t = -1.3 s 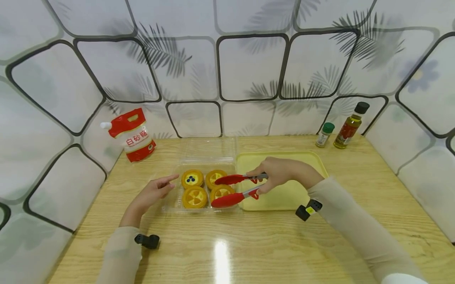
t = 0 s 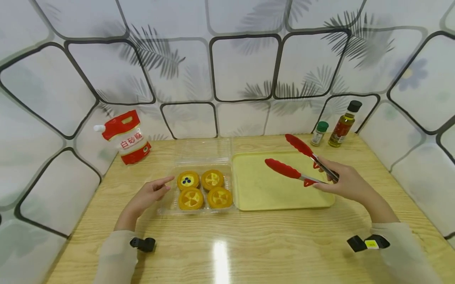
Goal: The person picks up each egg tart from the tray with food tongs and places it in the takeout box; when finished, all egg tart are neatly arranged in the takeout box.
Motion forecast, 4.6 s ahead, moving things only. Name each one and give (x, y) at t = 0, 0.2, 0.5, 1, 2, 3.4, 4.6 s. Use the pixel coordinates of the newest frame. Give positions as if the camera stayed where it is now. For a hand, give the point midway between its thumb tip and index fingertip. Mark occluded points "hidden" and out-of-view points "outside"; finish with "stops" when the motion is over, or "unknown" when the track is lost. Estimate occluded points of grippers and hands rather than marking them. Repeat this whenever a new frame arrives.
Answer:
red and steel food tongs: (310, 168) (328, 172) (346, 176) (354, 181) stops
right hand: (314, 171) (331, 175) (348, 177) (354, 179) (356, 178) (242, 155) (230, 149)

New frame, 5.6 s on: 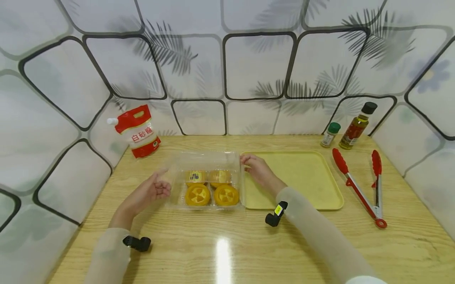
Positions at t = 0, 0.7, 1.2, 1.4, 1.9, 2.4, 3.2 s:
clear plastic takeout box of egg tarts: (208, 181) (206, 183) (206, 184) (206, 184) (206, 178) (208, 169) (208, 170)
left hand: (166, 171) (167, 187) (167, 188) (168, 188) (170, 182) (172, 174) (172, 175)
right hand: (243, 161) (245, 182) (244, 194) (243, 195) (242, 187) (241, 178) (240, 177)

